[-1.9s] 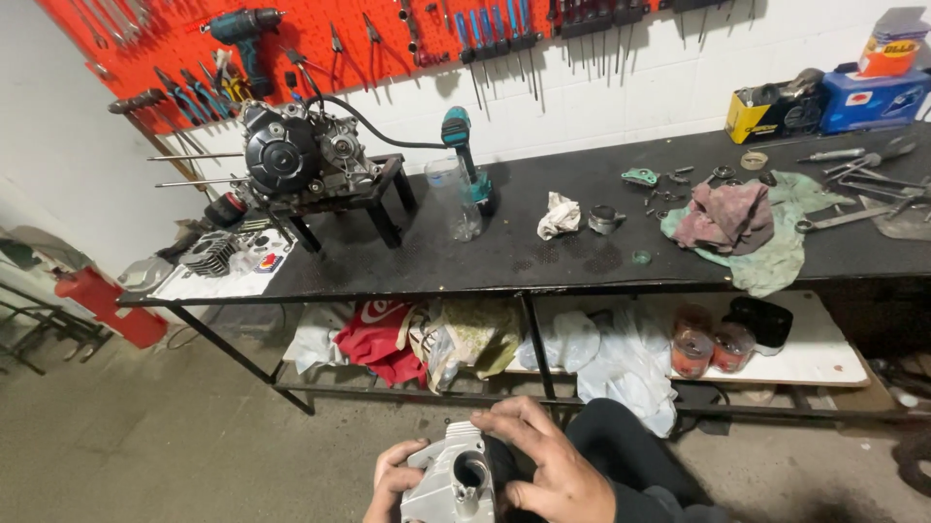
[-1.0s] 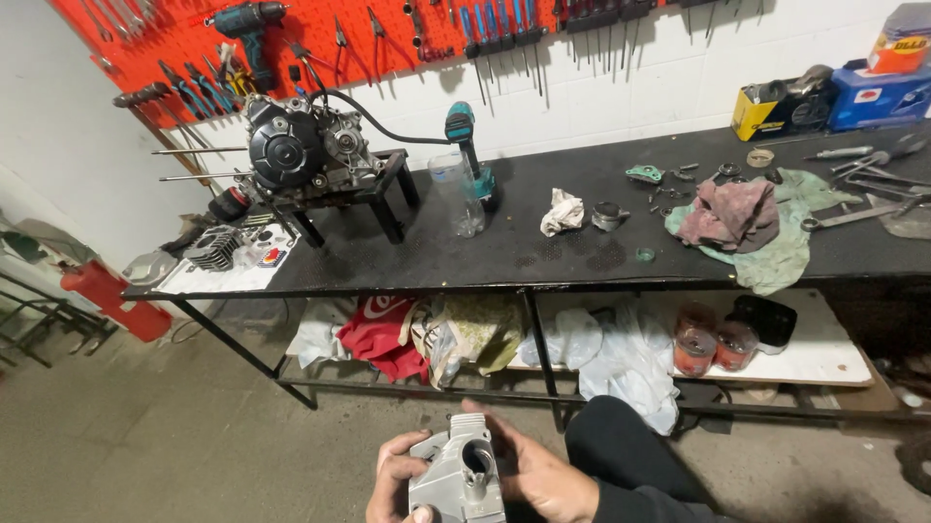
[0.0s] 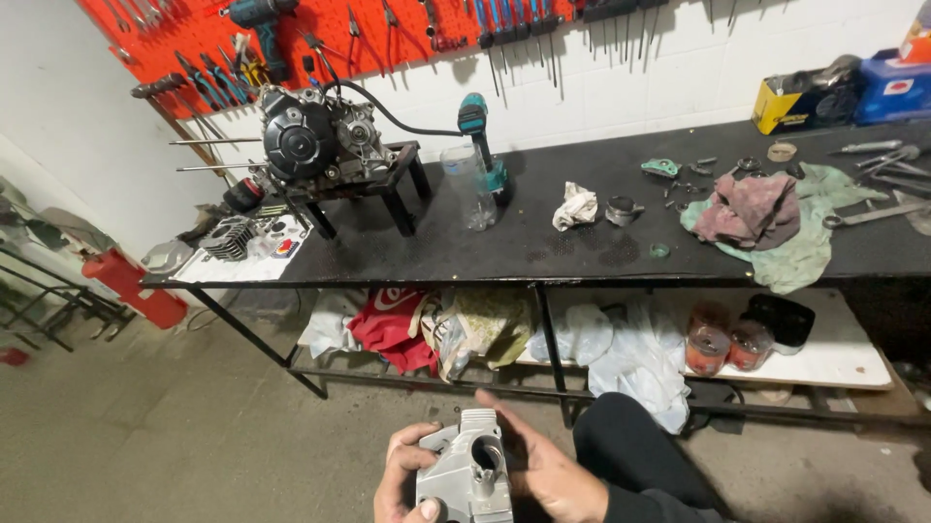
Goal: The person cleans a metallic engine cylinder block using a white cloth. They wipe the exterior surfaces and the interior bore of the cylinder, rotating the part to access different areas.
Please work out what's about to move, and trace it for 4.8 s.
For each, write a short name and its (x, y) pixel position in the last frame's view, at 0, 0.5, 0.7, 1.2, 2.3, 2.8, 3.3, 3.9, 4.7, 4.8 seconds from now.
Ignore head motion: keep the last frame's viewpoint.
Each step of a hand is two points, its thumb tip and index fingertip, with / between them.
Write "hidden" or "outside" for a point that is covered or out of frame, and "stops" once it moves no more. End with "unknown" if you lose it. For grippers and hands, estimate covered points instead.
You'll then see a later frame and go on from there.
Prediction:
right hand: (496, 485)/(486, 387) (506, 473)/(483, 396) (492, 469)/(486, 388) (505, 480)/(481, 391) (502, 469)/(485, 385) (510, 458)/(491, 391) (497, 482)/(480, 386) (511, 461)/(491, 401) (509, 463)/(492, 400) (495, 473)/(489, 383)

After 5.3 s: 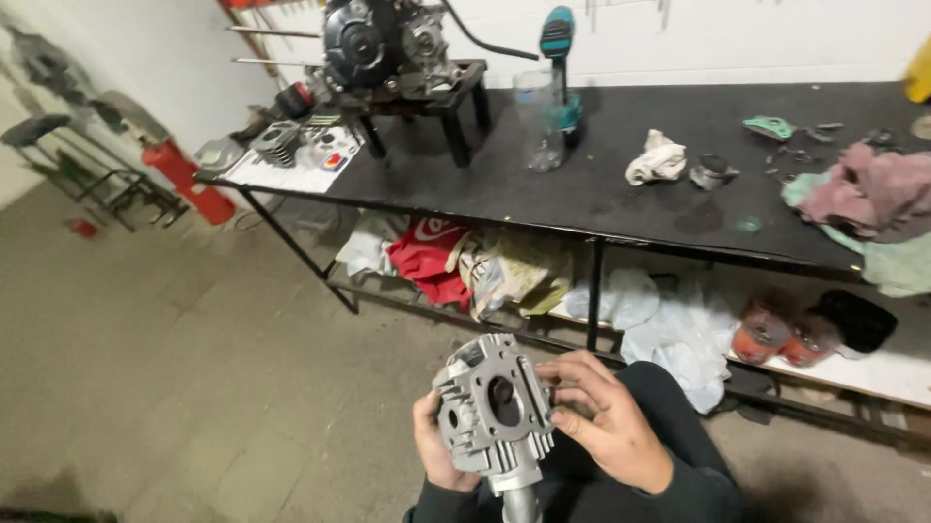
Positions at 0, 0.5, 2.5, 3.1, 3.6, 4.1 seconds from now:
silver finned engine cylinder head: (492, 407) (497, 413) (463, 407) (485, 404) (470, 398) (457, 395)
stained white cloth: (656, 158) (656, 158) hidden (491, 372) (541, 424) (552, 409)
dark metal engine valve: (502, 392) (514, 392) hidden (621, 216) stops
left hand: (430, 394)/(463, 368) (442, 385)/(472, 364) (411, 398)/(437, 372) (433, 389)/(460, 363) (458, 417)/(436, 366) (437, 424)/(417, 372)
right hand: (550, 418)/(536, 374) (523, 409)/(522, 371) unknown

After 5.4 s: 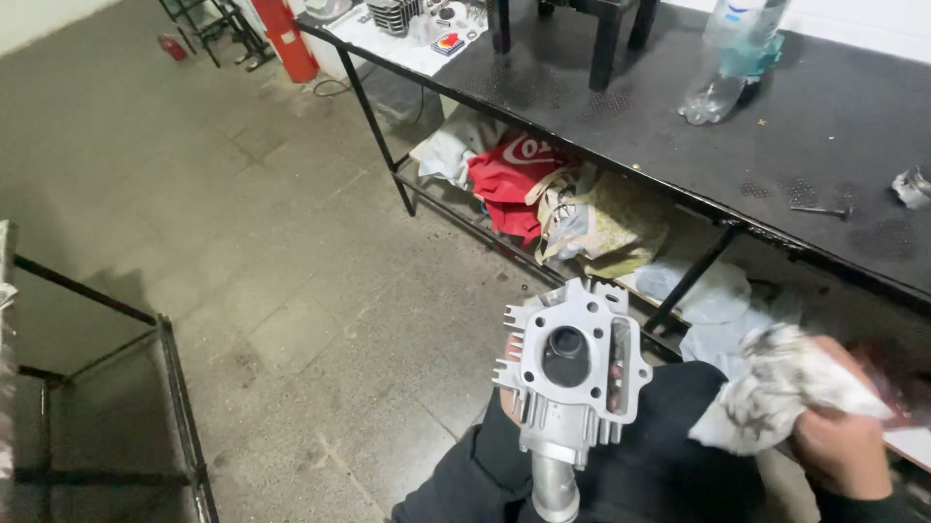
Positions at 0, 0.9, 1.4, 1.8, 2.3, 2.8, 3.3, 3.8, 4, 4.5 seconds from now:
silver finned engine cylinder head: (570, 372) (590, 363) (597, 368) (610, 351) (568, 345) (577, 350) (597, 356) (593, 364) (596, 359) (598, 369)
stained white cloth: (778, 389) (711, 343) (635, 339) (688, 430) (739, 395) (726, 333) (661, 349) (667, 386) (663, 374) (649, 303)
left hand: (525, 314)/(590, 319) (537, 327)/(583, 311) (547, 337)/(565, 310) (594, 386)/(576, 310) (502, 319)/(537, 286) (524, 311)/(573, 297) (543, 352)/(558, 304) (553, 371)/(555, 314) (549, 351)/(561, 302) (547, 319)/(578, 302)
right hand: (783, 379)/(784, 343) (718, 344)/(716, 322) (644, 347)/(645, 325) (629, 366)/(615, 356) (730, 336)/(701, 330) (772, 348)/(734, 337) (664, 378)/(651, 391) (673, 396)/(647, 397) (657, 404)/(638, 406) (698, 375)/(674, 358)

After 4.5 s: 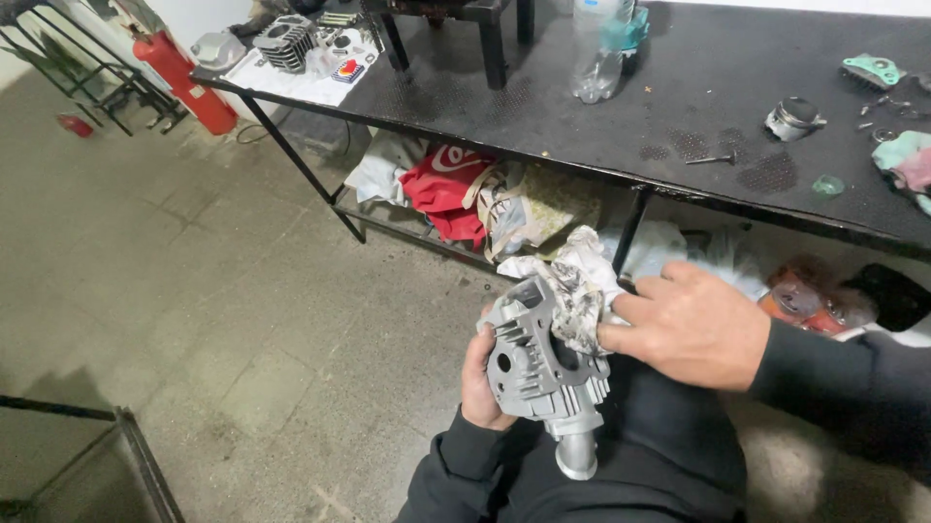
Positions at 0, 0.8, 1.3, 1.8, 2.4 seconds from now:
stained white cloth: (576, 286) (765, 302) (640, 406) (619, 406) (575, 338)
left hand: (487, 323)/(514, 299) (473, 327)/(527, 299) (487, 373)/(501, 313) (485, 356)/(504, 308) (494, 327)/(535, 310)
right hand: (633, 345)/(610, 334) (765, 306)/(746, 256) (629, 389)/(595, 388) (609, 393)/(586, 387) (628, 350)/(587, 340)

